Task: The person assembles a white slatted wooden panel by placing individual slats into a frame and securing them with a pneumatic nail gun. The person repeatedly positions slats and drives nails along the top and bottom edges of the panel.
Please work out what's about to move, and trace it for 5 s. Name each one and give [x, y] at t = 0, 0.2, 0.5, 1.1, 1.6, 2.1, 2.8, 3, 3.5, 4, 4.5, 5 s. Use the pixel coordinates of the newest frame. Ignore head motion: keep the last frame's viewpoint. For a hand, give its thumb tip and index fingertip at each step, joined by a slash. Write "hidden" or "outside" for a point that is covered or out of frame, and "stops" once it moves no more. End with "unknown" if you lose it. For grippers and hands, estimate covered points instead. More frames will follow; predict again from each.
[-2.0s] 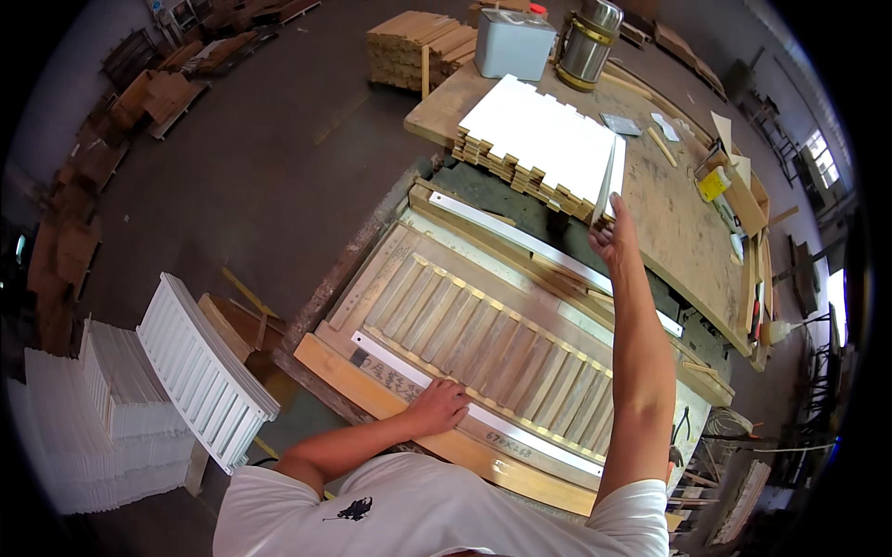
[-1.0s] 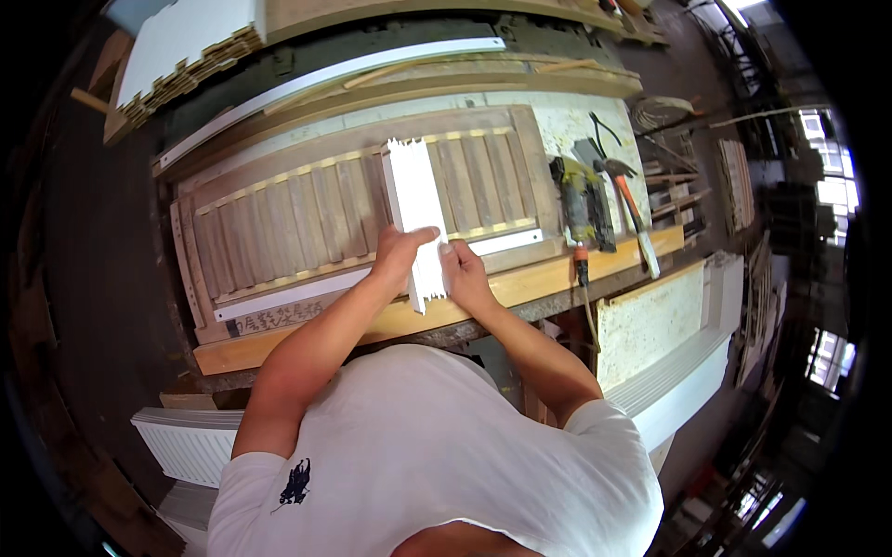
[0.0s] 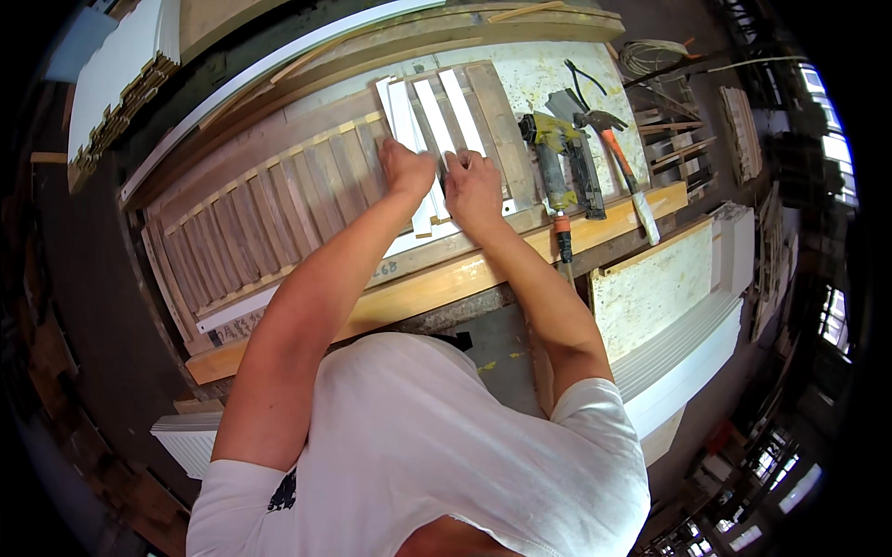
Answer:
bundle of white slats: [406, 146] [398, 150] [381, 160] [364, 166] [341, 175] [346, 178] [317, 184] [318, 180] [321, 192] [321, 192] hidden hidden
bundle of white slats: hidden hidden hidden hidden hidden hidden hidden hidden hidden hidden [178, 18] [269, 203]
left hand: [424, 154]/[395, 143] [412, 158]/[384, 149] [397, 163]/[375, 157] [374, 174]/[357, 165] [356, 182]/[346, 174] [358, 182]/[340, 174] [331, 194]/[307, 167] [332, 188]/[313, 165] [344, 193]/[321, 165] [357, 212]/[333, 180] [358, 209]/[335, 177] [288, 204]/[296, 199]
right hand: [448, 177]/[449, 156] [451, 177]/[453, 151] [457, 175]/[468, 150] [411, 189]/[404, 163] [383, 216]/[377, 186] [386, 230]/[373, 188] [360, 236]/[353, 196] [359, 241]/[352, 200] [360, 246]/[357, 206] [273, 125]/[288, 118] [180, 29]/[197, 38] [298, 264]/[314, 237]

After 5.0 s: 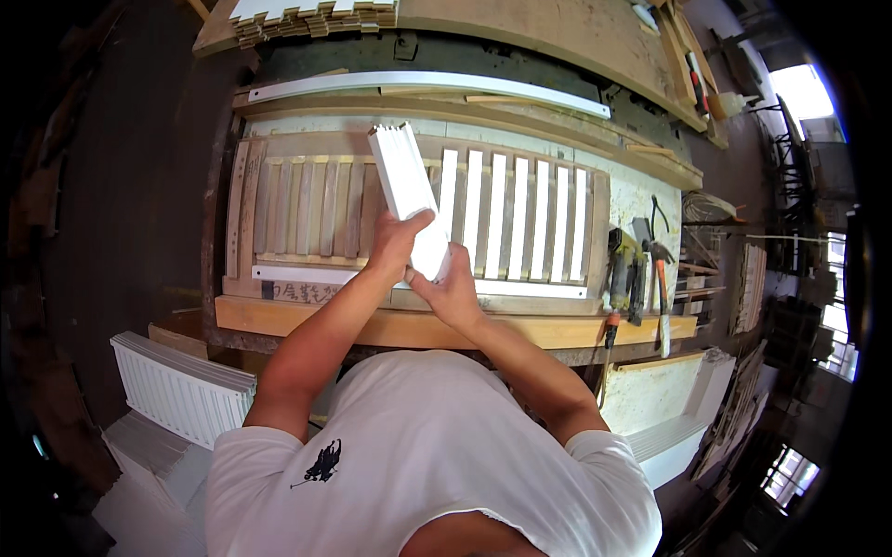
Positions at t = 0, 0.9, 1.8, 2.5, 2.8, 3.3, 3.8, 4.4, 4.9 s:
bundle of white slats: [410, 198] [384, 191] [342, 194] [317, 195] [309, 194] [278, 200] [276, 195] hidden hidden
left hand: [430, 209]/[428, 207] [389, 209]/[368, 187] [350, 208]/[330, 192] [323, 203]/[306, 189] [312, 204]/[296, 192] [285, 202]/[271, 191] [283, 208]/[279, 191] [305, 224]/[290, 195] [264, 99]/[253, 95]
right hand: [416, 265]/[435, 248] [410, 240]/[424, 212] [371, 264]/[375, 230] [333, 270]/[332, 232] [331, 273]/[332, 238] [315, 268]/[314, 232] unknown

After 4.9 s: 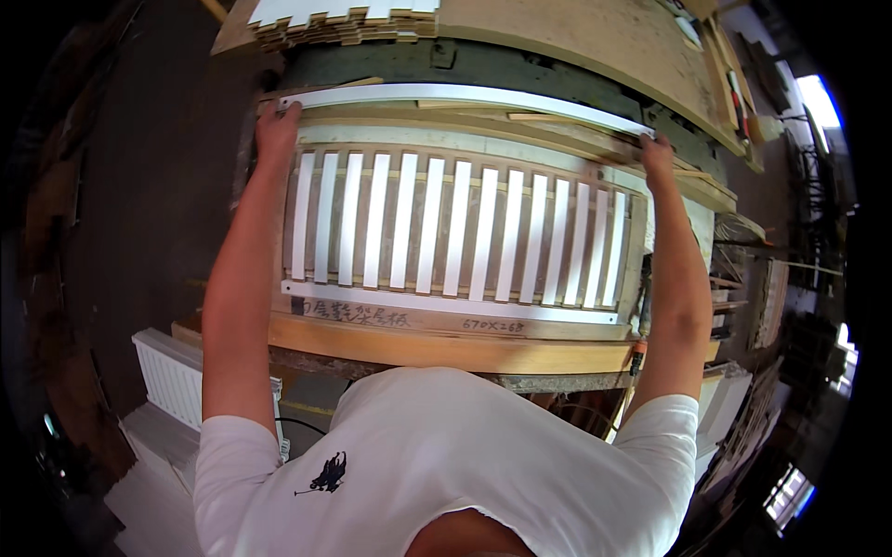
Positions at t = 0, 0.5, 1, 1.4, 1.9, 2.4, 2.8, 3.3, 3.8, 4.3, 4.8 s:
long curved white rail: [477, 93] [473, 148] [470, 155] stops
left hand: [293, 105]/[280, 99] [299, 149]/[294, 140] [300, 150]/[295, 138] [310, 156]/[304, 140] [357, 178]/[340, 145] [450, 248]/[441, 198] [438, 301]/[457, 237] [436, 301]/[455, 236] [435, 300]/[454, 236] [426, 299]/[447, 237] [420, 296]/[438, 235]
right hand: [642, 133]/[651, 133] [637, 185]/[642, 177] [634, 190]/[633, 184] [628, 192]/[627, 182] [584, 236]/[613, 222] [583, 235]/[612, 221] [582, 235]/[612, 220] [581, 236]/[612, 222] [577, 234]/[611, 222] [588, 242]/[612, 228] [646, 275]/[668, 266]

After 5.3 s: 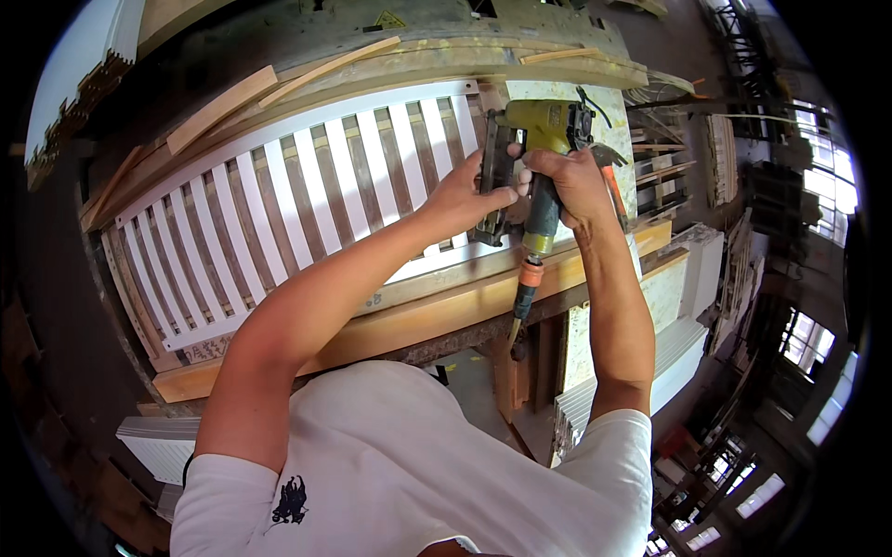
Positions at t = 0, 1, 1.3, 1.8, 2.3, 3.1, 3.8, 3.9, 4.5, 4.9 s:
green pneumatic nail gun: [532, 160] [501, 129] [482, 130] [475, 130] [448, 133] [412, 136] [376, 143] stops
left hand: [503, 193]/[485, 159] [489, 156]/[481, 142] [471, 160]/[462, 147] [465, 160]/[456, 147] [446, 161]/[434, 150] [415, 167]/[404, 152] [386, 176]/[376, 151] [385, 175]/[374, 152] [385, 173]/[377, 164] [384, 174]/[377, 166]
right hand: [527, 154]/[517, 149] [490, 128]/[483, 125] [467, 128]/[462, 126] [455, 123]/[460, 131] [429, 129]/[428, 132] [391, 137]/[394, 142] [361, 152]/[357, 145] stops

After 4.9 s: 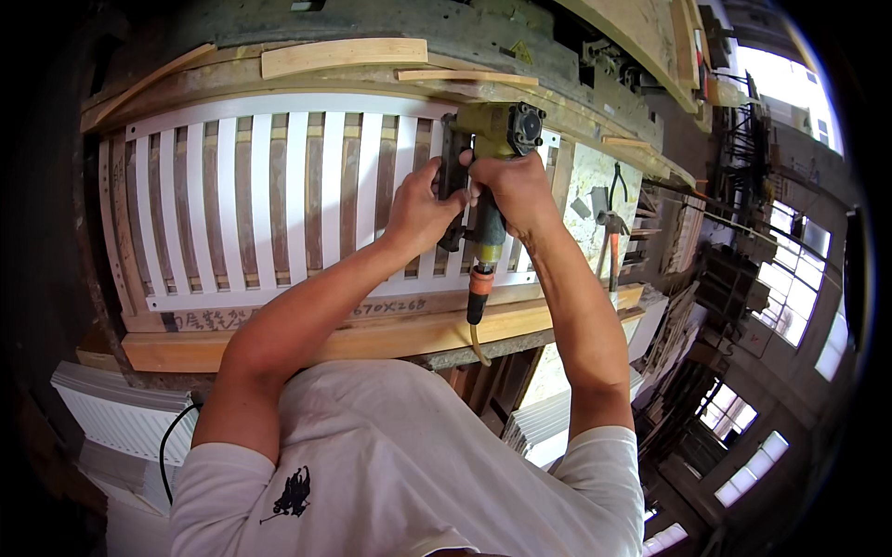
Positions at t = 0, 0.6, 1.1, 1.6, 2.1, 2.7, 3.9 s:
green pneumatic nail gun: [485, 167] [460, 162] [459, 163] [432, 154] [427, 150] [515, 228] [548, 356]
strip of silver nails: hidden hidden hidden hidden hidden [593, 225] [579, 204]
left hand: [469, 191]/[459, 180] [447, 188]/[435, 168] [447, 188]/[433, 174] [422, 181]/[412, 166] [415, 183]/[407, 161] [477, 283]/[464, 199] [552, 190]/[549, 181]
right hand: [472, 169]/[465, 159] [444, 166]/[437, 154] [439, 159]/[438, 160] [413, 158]/[406, 146] [400, 152]/[403, 155] [541, 224]/[517, 193] [560, 367]/[563, 343]

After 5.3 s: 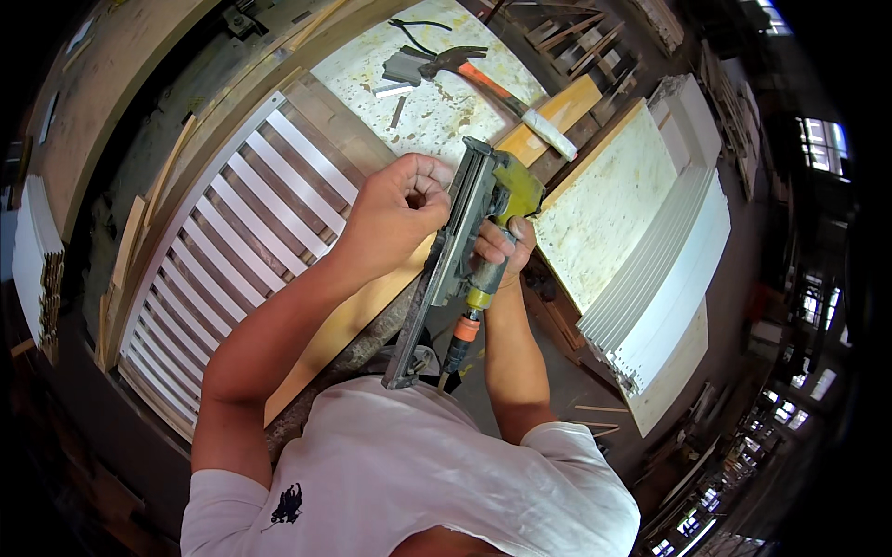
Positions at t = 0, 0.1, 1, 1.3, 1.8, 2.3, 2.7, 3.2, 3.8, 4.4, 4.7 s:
green pneumatic nail gun: [482, 230] [481, 230] [463, 224] [421, 216] [298, 240] [377, 342] [376, 339] [374, 339] [373, 342] [362, 345] [359, 347]
strip of silver nails: [449, 192] [443, 196] [407, 185] hidden hidden hidden hidden hidden hidden hidden hidden
left hand: [447, 201]/[450, 177] [444, 203]/[447, 182] [425, 194]/[427, 175] [387, 220]/[381, 174] [309, 315]/[281, 288] [205, 239]/[190, 242] [198, 233]/[188, 242] [199, 232]/[187, 239] [210, 213]/[199, 214] [245, 203]/[232, 184] [266, 199]/[256, 175]
right hand: [519, 221]/[487, 195] [519, 221]/[486, 194] [503, 210]/[467, 198] [473, 193]/[433, 193] [335, 213]/[314, 208] [368, 346]/[369, 342] [365, 352]/[371, 331] [362, 352]/[369, 325] [360, 353]/[366, 329] [351, 355]/[357, 330] [348, 357]/[352, 329]

